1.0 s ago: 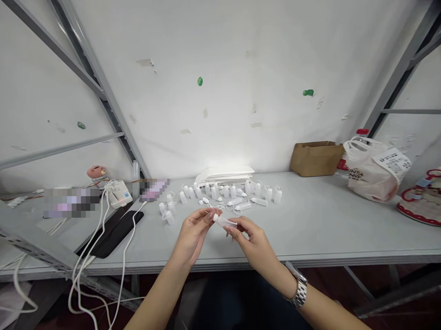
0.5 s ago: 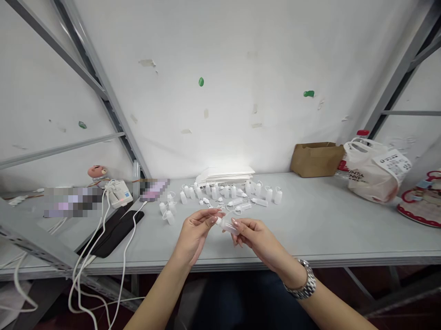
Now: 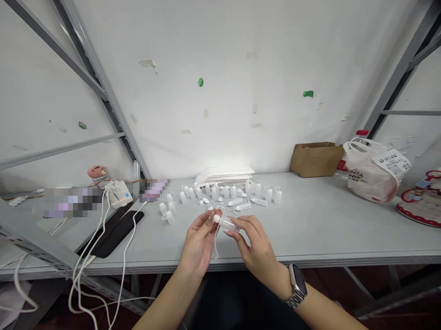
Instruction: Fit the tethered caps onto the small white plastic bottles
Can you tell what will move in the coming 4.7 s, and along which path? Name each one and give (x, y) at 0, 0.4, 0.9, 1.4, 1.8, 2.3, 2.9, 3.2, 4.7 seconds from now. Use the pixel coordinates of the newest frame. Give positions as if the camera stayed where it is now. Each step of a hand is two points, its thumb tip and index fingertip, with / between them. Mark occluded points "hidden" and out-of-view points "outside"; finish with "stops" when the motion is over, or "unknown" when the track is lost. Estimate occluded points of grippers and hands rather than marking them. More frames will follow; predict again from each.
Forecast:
small white bottle with tethered cap: (226, 224) (229, 227) (225, 224) (226, 227) (228, 233) (236, 222) (230, 229) (231, 228) (230, 232)
left hand: (215, 213)/(213, 212) (218, 218)/(215, 217) (214, 213)/(213, 214) (217, 215)/(214, 216) (219, 218)/(216, 223) (213, 210)/(223, 208) (212, 225)/(214, 205) (216, 223)/(217, 208) (211, 212)/(216, 206)
right hand: (235, 232)/(228, 221) (235, 213)/(226, 236) (232, 218)/(223, 235) (230, 221)/(223, 232) (231, 230)/(232, 243) (241, 218)/(236, 234) (237, 227)/(235, 239) (238, 227)/(235, 236) (234, 238)/(232, 235)

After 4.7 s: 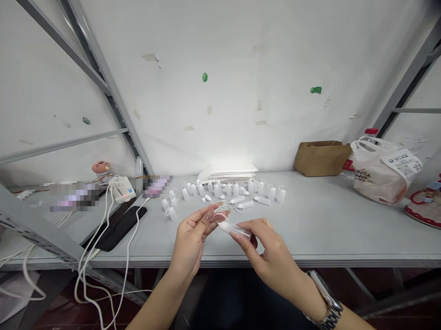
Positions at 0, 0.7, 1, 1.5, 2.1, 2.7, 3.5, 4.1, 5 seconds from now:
small white bottle with tethered cap: (234, 230) (233, 229) (233, 230) (234, 231) (234, 232) (232, 228) (301, 194) (298, 198) hidden
left hand: (214, 209)/(219, 204) (211, 209)/(217, 203) (212, 208)/(218, 203) (215, 211)/(220, 205) (215, 212)/(220, 207) (217, 210)/(222, 209) (213, 216)/(215, 213) (210, 221)/(213, 219) (208, 219)/(210, 215)
right hand: (238, 237)/(235, 233) (238, 238)/(234, 235) (238, 237)/(234, 235) (239, 238)/(235, 233) (239, 238)/(235, 235) (236, 234)/(232, 229) (295, 198)/(297, 199) (290, 199)/(298, 196) (258, 175)/(261, 173)

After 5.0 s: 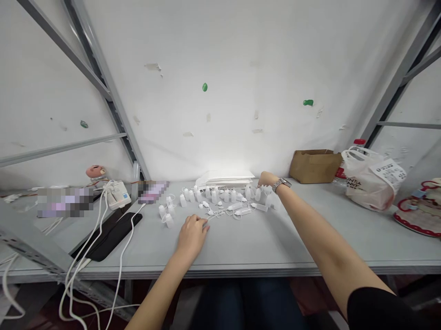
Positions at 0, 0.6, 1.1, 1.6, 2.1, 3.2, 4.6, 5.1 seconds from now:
small translucent white bottle: hidden hidden (265, 177) (253, 216) (300, 198) (293, 200) (235, 234) (237, 233)
white tethered cap: hidden hidden hidden (211, 215) (207, 212) (207, 214) (229, 224) (232, 227)
left hand: (206, 226)/(207, 222) (203, 225)/(202, 221) (200, 226)/(199, 224) (212, 217)/(212, 218) (205, 210)/(204, 213) (207, 210)/(206, 212) (228, 221)/(232, 220) (234, 226)/(235, 222)
right hand: (255, 181)/(258, 180) (253, 184)/(255, 183) (261, 176)/(264, 176) (257, 220)/(259, 223) (294, 200)/(295, 200) (289, 206)/(290, 205) (228, 237)/(230, 241) (230, 235)/(229, 236)

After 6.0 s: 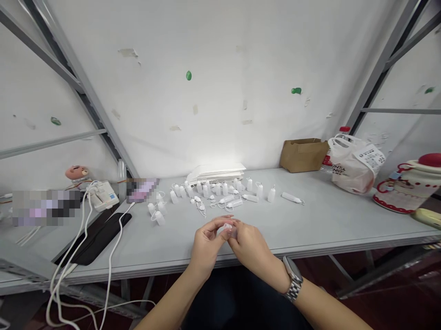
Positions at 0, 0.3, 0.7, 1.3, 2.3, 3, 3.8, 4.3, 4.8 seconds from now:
small translucent white bottle: (229, 229) (227, 229) (222, 226) (222, 223) (223, 226) (219, 226) (220, 221) stops
white tethered cap: (226, 225) (220, 222) (215, 220) (214, 217) (217, 221) (213, 218) (212, 212) (215, 215) (215, 215)
left hand: (232, 228)/(234, 225) (219, 218)/(222, 218) (213, 214)/(221, 216) (211, 214)/(216, 211) (215, 217)/(223, 217) (211, 211)/(217, 212) (208, 208)/(222, 210) (212, 210)/(220, 211) (214, 210)/(224, 215)
right hand: (227, 231)/(222, 232) (219, 230)/(216, 225) (223, 234)/(219, 229) (220, 228)/(218, 221) (222, 226)/(223, 240) (221, 223)/(215, 231) (226, 219)/(219, 230) (220, 225)/(217, 221) (220, 222)/(223, 240)

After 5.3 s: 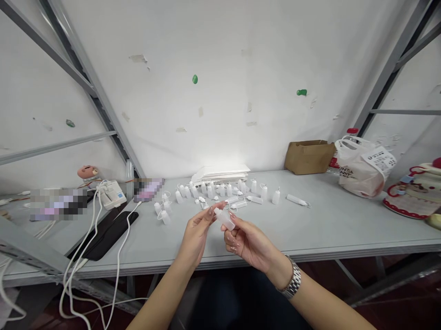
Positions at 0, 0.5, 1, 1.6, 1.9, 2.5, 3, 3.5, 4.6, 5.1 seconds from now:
small translucent white bottle: (226, 219) (225, 227) (247, 204) (244, 208) (238, 208) (233, 217) (235, 221) (234, 222) (231, 220) (228, 223)
white tethered cap: (218, 212) (219, 220) (204, 206) hidden hidden hidden hidden hidden hidden hidden
white tethered cap: hidden (202, 199) (202, 199) (203, 200) (202, 199) (220, 217) (222, 222) (221, 223) (218, 216) (215, 217)
left hand: (213, 207)/(223, 205) (220, 212)/(226, 215) (205, 207)/(205, 203) (204, 201)/(204, 201) (199, 195)/(198, 195) (217, 219)/(221, 213) (215, 224)/(227, 218) (212, 225)/(226, 218) (216, 213)/(217, 211) (213, 214)/(212, 213)
right hand: (231, 213)/(223, 229) (224, 223)/(220, 235) (248, 199)/(241, 210) (243, 203)/(236, 212) (238, 204)/(233, 214) (232, 219)/(228, 215) (235, 227)/(229, 217) (239, 226)/(229, 216) (234, 226)/(228, 215) (227, 226)/(221, 228)

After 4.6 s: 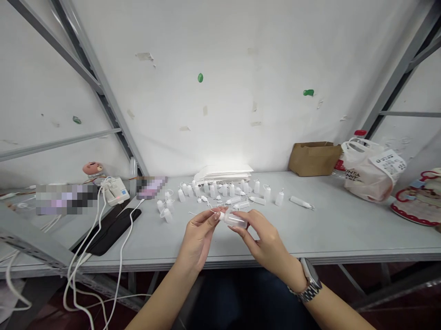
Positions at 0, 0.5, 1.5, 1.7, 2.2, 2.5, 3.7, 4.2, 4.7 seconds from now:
white tethered cap: (222, 216) (219, 216) (221, 214) (218, 213) (218, 214) (219, 218) (231, 205) (226, 218) (224, 221)
left hand: (219, 213)/(220, 211) (216, 214)/(215, 213) (218, 212)/(218, 208) (216, 211)/(216, 209) (216, 212)/(215, 210) (218, 214)/(215, 214) (216, 224)/(220, 218) (212, 211)/(214, 210) (214, 211)/(217, 211)
right hand: (238, 227)/(232, 215) (230, 226)/(224, 228) (235, 214)/(228, 237) (231, 216)/(227, 226) (224, 227)/(227, 221) (234, 217)/(227, 241) (244, 211)/(236, 226) (241, 226)/(239, 223) (238, 231)/(236, 226)

